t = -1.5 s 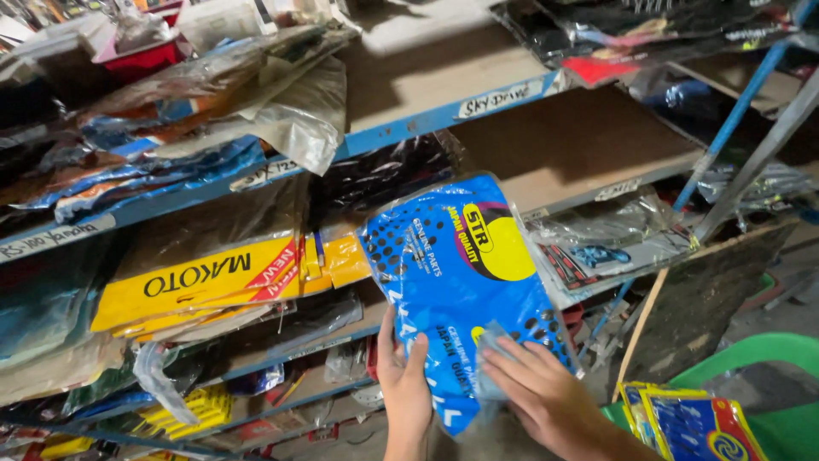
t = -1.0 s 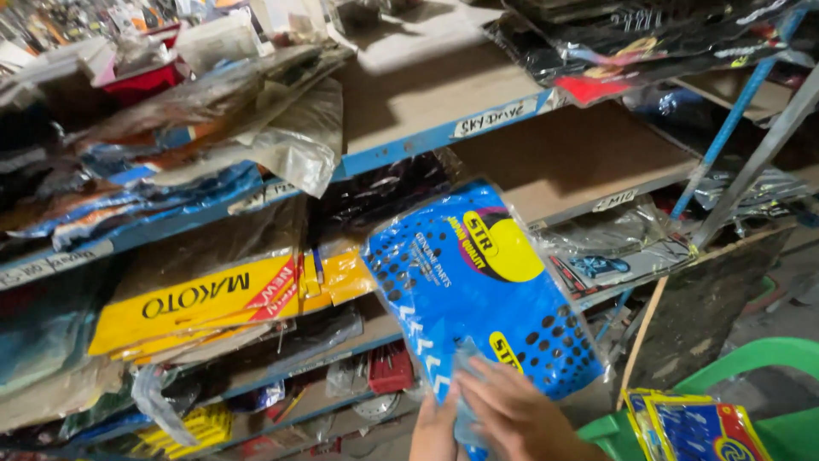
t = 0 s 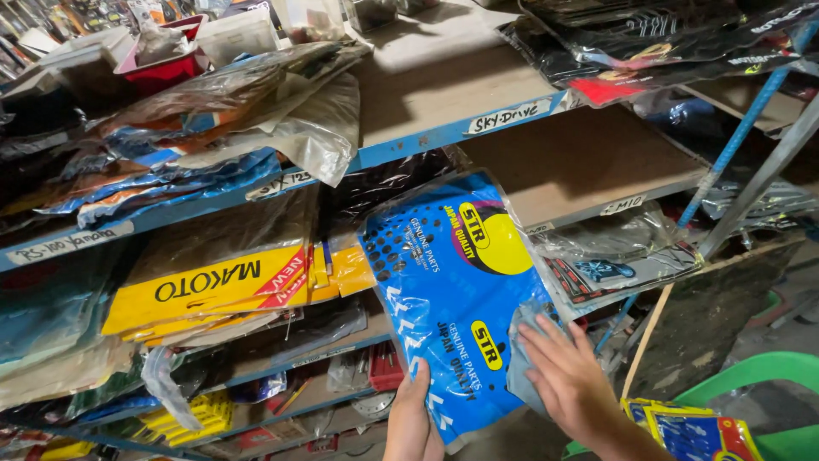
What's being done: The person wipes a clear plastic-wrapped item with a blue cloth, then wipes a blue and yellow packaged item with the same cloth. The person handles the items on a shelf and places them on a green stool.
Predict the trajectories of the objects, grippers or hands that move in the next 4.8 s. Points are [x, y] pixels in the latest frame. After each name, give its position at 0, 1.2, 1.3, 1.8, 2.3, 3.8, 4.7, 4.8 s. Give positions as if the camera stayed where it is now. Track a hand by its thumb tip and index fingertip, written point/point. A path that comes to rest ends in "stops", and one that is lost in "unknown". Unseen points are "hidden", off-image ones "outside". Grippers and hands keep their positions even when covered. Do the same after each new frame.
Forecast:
blue and yellow STR parts package: [461, 305] [453, 298] [454, 298] [454, 299] [449, 299] stops
light blue cloth: [529, 353] [462, 388] [467, 386] [463, 384] [517, 361] [438, 253] [425, 248] [424, 254]
left hand: [418, 364]/[438, 353] [403, 359]/[430, 349] [402, 361]/[428, 351] [404, 361]/[432, 349] [394, 358]/[422, 346] [423, 340]/[400, 302] [417, 342]/[397, 303] [416, 341]/[397, 303]
right hand: [526, 370]/[516, 342] [463, 417]/[455, 380] [475, 411]/[461, 373] [465, 416]/[451, 379] [518, 381]/[507, 351] [441, 273]/[431, 234] [424, 262]/[424, 226] [423, 274]/[420, 238]

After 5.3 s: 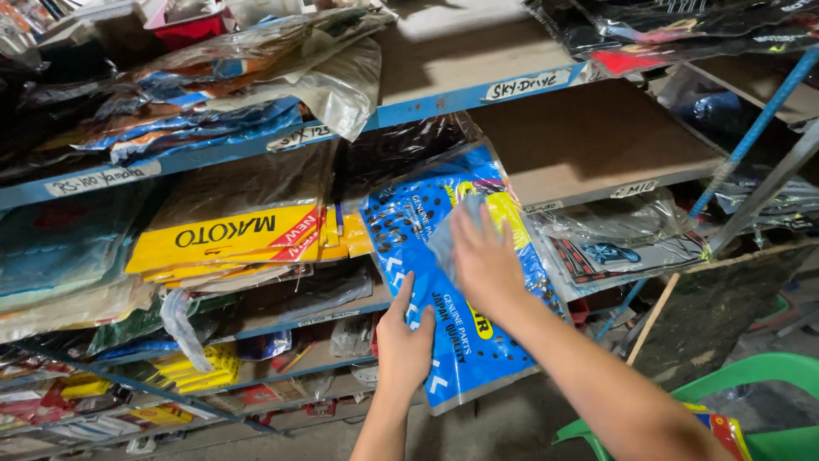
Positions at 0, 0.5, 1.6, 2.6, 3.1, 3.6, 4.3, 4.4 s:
blue and yellow STR parts package: [461, 275] [465, 286] [476, 310] [484, 318] [480, 321] [475, 303] [461, 292] [466, 298]
light blue cloth: [453, 233] [461, 223] [482, 281] [418, 279] [520, 233] [420, 302] [463, 323] [462, 339]
left hand: [427, 315]/[411, 276] [433, 325]/[419, 282] [447, 354]/[433, 311] [454, 364]/[440, 328] [447, 365]/[433, 325] [448, 354]/[444, 332] [433, 340]/[417, 309] [427, 335]/[419, 308]
right hand: [447, 259]/[455, 213] [465, 242]/[467, 204] [490, 294]/[487, 257] [416, 288]/[406, 265] [517, 232]/[521, 206] [430, 318]/[410, 284] [467, 344]/[467, 311] [460, 369]/[454, 331]

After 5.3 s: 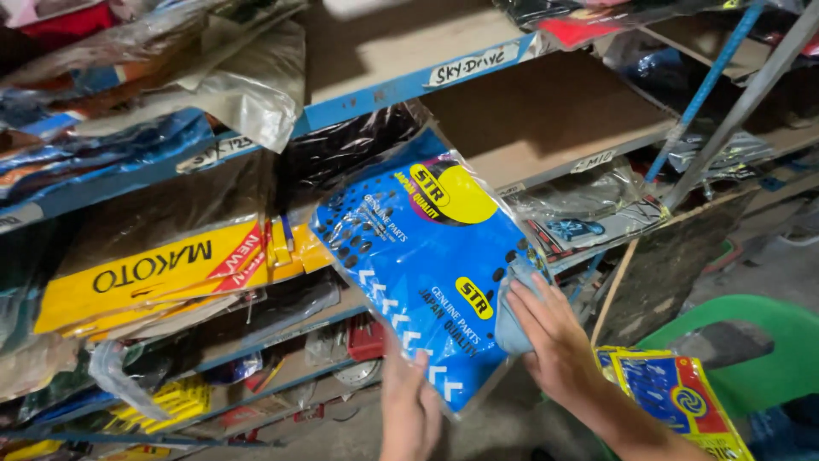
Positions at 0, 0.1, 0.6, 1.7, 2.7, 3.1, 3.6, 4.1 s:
blue and yellow STR parts package: [435, 266] [442, 267] [430, 259] [442, 254] [439, 281] [440, 288] [438, 295] [435, 293]
light blue cloth: [517, 310] [511, 306] [469, 352] [461, 348] [447, 226] [414, 316] [391, 242] [436, 295]
left hand: [424, 357]/[413, 331] [434, 363]/[452, 343] [403, 345]/[432, 324] [414, 328]/[351, 295] [412, 349]/[379, 302] [407, 351]/[379, 305] [402, 357]/[380, 308] [393, 349]/[371, 300]
right hand: [530, 336]/[508, 292] [523, 339]/[503, 295] [487, 378]/[461, 346] [491, 371]/[448, 342] [435, 259]/[444, 214] [418, 353]/[394, 309] [390, 280]/[382, 234] [440, 324]/[417, 290]

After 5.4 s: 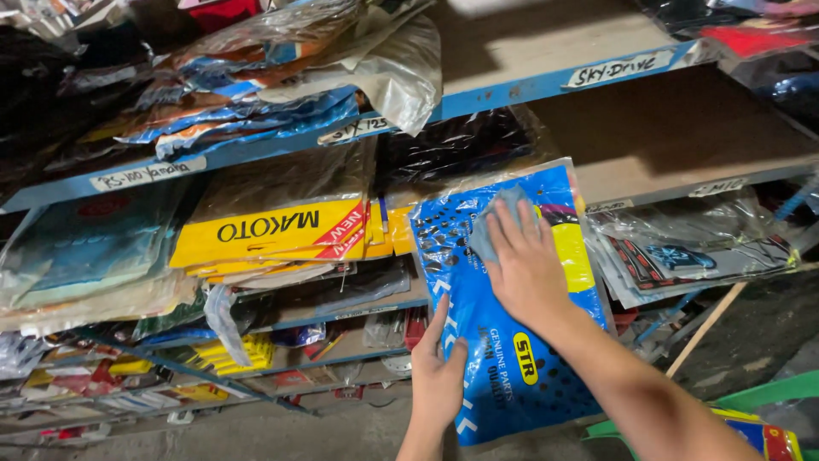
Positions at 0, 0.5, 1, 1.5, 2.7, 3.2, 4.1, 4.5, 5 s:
blue and yellow STR parts package: [511, 300] [508, 299] [502, 300] [504, 298] [497, 311] [503, 301] [505, 316] [514, 327] [509, 347]
light blue cloth: [496, 227] [462, 297] [475, 350] [488, 235] [554, 314] [491, 374] [481, 369] [531, 321] [547, 337]
left hand: [461, 347]/[447, 299] [447, 329]/[442, 299] [444, 325]/[441, 296] [459, 333]/[443, 298] [446, 338]/[432, 303] [449, 330]/[436, 297] [447, 340]/[435, 308] [459, 349]/[446, 316] [461, 359]/[447, 329]
right hand: [488, 260]/[493, 214] [460, 333]/[450, 287] [477, 394]/[462, 343] [484, 270]/[484, 227] [544, 355]/[545, 306] [499, 413]/[479, 365] [499, 406]/[469, 356] [534, 360]/[526, 310] [564, 369]/[541, 322]

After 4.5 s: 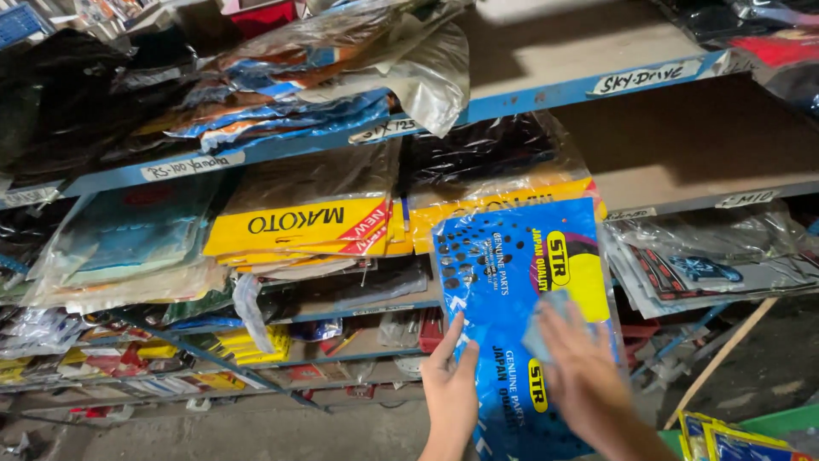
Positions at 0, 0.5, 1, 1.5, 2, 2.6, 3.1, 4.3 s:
blue and yellow STR parts package: [530, 333] [524, 353] [538, 356] [504, 307] [508, 306] [506, 308] [494, 305] [509, 296]
light blue cloth: [548, 328] [563, 345] [523, 366] [529, 339] [494, 355] [471, 291] [526, 269] [473, 323]
left hand: [474, 351]/[462, 318] [476, 361]/[463, 331] [467, 397]/[465, 362] [451, 329]/[441, 298] [453, 328]/[442, 301] [451, 330]/[443, 303] [447, 329]/[428, 297] [434, 309]/[437, 290]
right hand: [550, 367]/[543, 317] [580, 379]/[557, 329] [514, 422]/[504, 361] [530, 380]/[510, 332] [495, 400]/[477, 355] [463, 323]/[457, 284] [517, 300]/[513, 258] [474, 368]/[455, 329]

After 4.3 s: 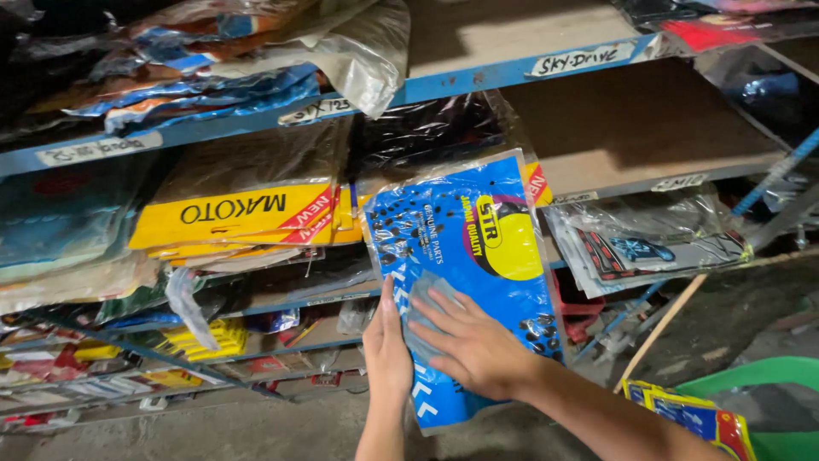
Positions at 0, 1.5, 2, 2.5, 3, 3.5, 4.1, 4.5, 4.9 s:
blue and yellow STR parts package: [465, 286] [461, 304] [468, 301] [467, 304] [460, 300] [464, 299] [466, 311] stops
light blue cloth: [429, 315] [440, 217] [383, 252] [476, 221] [440, 305] [421, 278] [428, 269] [489, 268] [432, 277]
left hand: [388, 302]/[392, 282] [416, 329]/[390, 295] stops
right hand: [429, 360]/[411, 321] [428, 218]/[436, 197] [381, 282]/[373, 249] [469, 239]/[478, 203] [448, 339]/[433, 301] [426, 312]/[415, 275] [433, 298]/[424, 262] [485, 291]/[487, 255] [431, 305]/[428, 269]

